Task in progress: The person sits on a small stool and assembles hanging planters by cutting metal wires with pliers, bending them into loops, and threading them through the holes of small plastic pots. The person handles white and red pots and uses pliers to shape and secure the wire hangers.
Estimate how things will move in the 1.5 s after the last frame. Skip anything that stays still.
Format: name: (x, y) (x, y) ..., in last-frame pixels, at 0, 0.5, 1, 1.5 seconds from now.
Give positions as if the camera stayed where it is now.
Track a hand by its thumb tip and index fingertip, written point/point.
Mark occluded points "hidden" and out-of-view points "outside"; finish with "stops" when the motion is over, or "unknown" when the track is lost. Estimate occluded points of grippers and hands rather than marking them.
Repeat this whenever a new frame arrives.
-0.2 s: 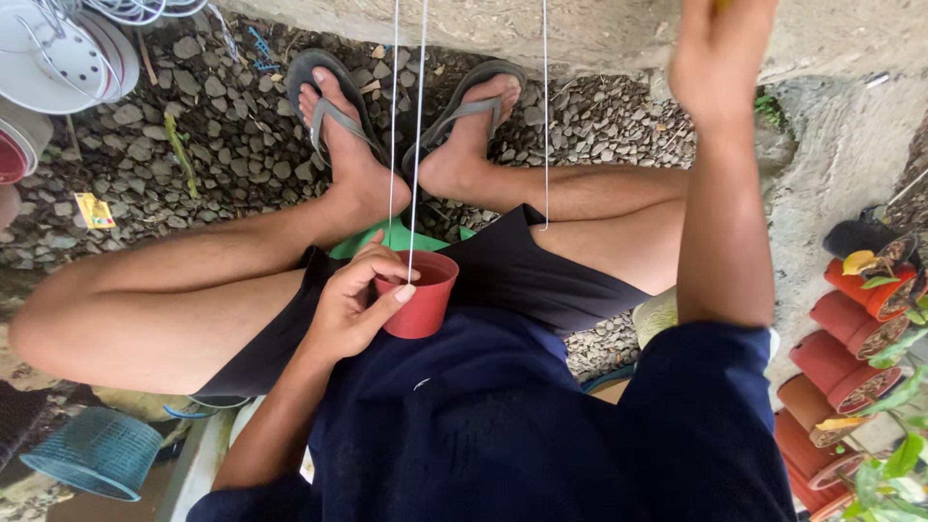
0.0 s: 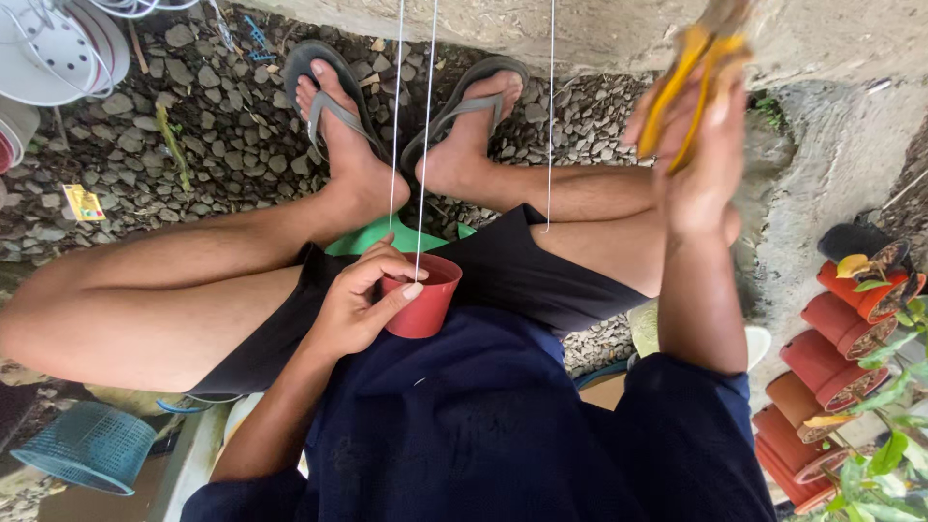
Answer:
yellow-handled pliers: (699, 70) (491, 247) (483, 277) (485, 283)
right hand: (713, 104)/(695, 63) (514, 281)/(507, 268) (506, 310)/(500, 301) (508, 314)/(505, 293)

